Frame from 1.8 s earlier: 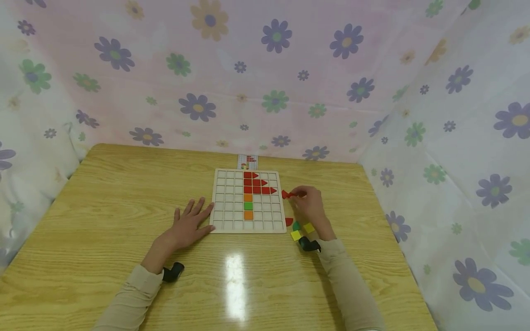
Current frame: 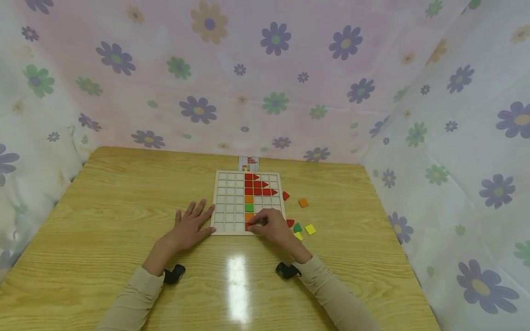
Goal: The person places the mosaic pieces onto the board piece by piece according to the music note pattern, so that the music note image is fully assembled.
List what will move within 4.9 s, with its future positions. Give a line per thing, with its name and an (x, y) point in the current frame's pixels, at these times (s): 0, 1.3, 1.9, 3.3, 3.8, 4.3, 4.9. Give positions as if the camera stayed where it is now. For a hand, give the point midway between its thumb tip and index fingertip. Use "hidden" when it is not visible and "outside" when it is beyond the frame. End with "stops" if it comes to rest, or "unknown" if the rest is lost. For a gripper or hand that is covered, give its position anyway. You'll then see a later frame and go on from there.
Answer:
yellow square tile: (298, 235) (296, 236) (293, 222) (259, 227) (246, 227) (239, 225) (238, 226)
right hand: (253, 227) (300, 237) (298, 224) (262, 230) (251, 229) (244, 226) (243, 226)

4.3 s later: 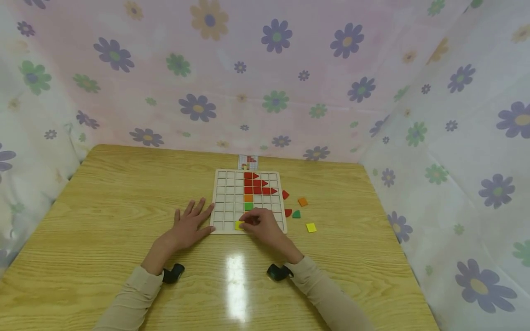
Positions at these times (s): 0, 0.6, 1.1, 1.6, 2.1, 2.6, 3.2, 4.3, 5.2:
yellow square tile: (311, 227) (311, 227) (311, 227) (311, 227) (311, 227) (309, 225) (290, 236) (244, 223) (238, 215)
right hand: (244, 225) (243, 225) (245, 223) (273, 223) (314, 224) (314, 228) (295, 238) (249, 224) (243, 215)

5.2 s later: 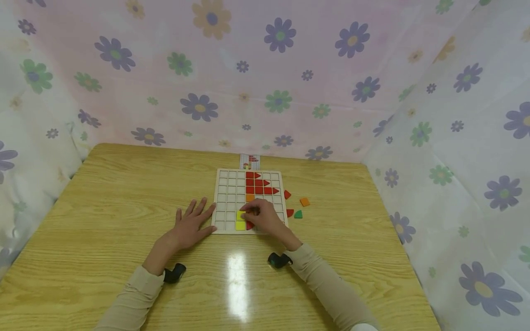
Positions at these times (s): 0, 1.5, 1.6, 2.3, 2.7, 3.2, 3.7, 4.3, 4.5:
red quarter-circle tile: (287, 194) hidden hidden (287, 195) (293, 193) (259, 207) (247, 208) (241, 204) (240, 205)
right hand: (245, 215) (273, 194) (283, 191) (291, 195) (291, 195) (266, 208) (250, 208) (245, 207) (245, 208)

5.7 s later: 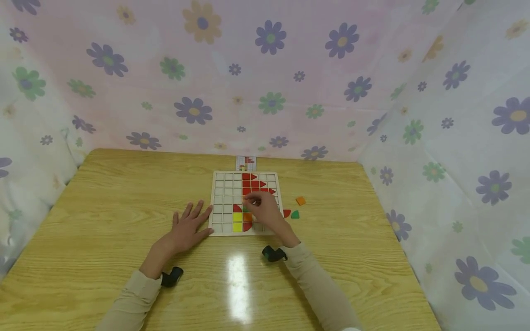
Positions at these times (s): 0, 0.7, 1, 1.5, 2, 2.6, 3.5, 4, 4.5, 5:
red quarter-circle tile: (287, 213) (287, 213) (288, 214) (288, 212) (259, 211) (232, 216) (227, 210) stops
right hand: (248, 202) (289, 209) (290, 215) (290, 214) (262, 213) (236, 216) (230, 206) (231, 207) (231, 207) (235, 200)

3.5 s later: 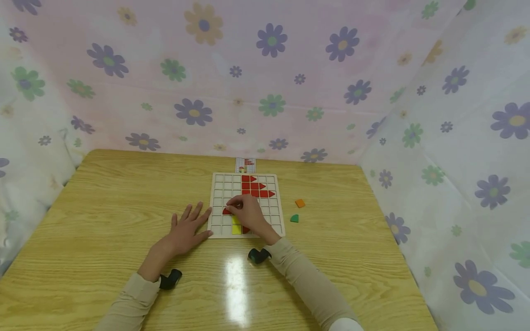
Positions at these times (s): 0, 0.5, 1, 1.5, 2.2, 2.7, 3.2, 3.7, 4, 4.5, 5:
orange square tile: (300, 203) (300, 203) (300, 203) (300, 203) (301, 202) (266, 203) (232, 219) (226, 218) stops
right hand: (230, 207) (230, 208) (230, 209) (235, 202) (306, 202) (269, 204) (235, 220) (229, 218) (229, 218) (253, 210) (296, 221)

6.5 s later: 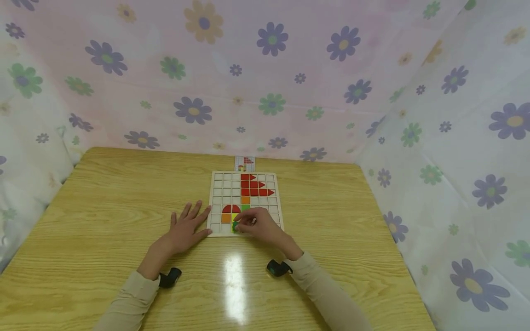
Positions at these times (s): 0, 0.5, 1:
right hand: (239, 226) (228, 227) unknown

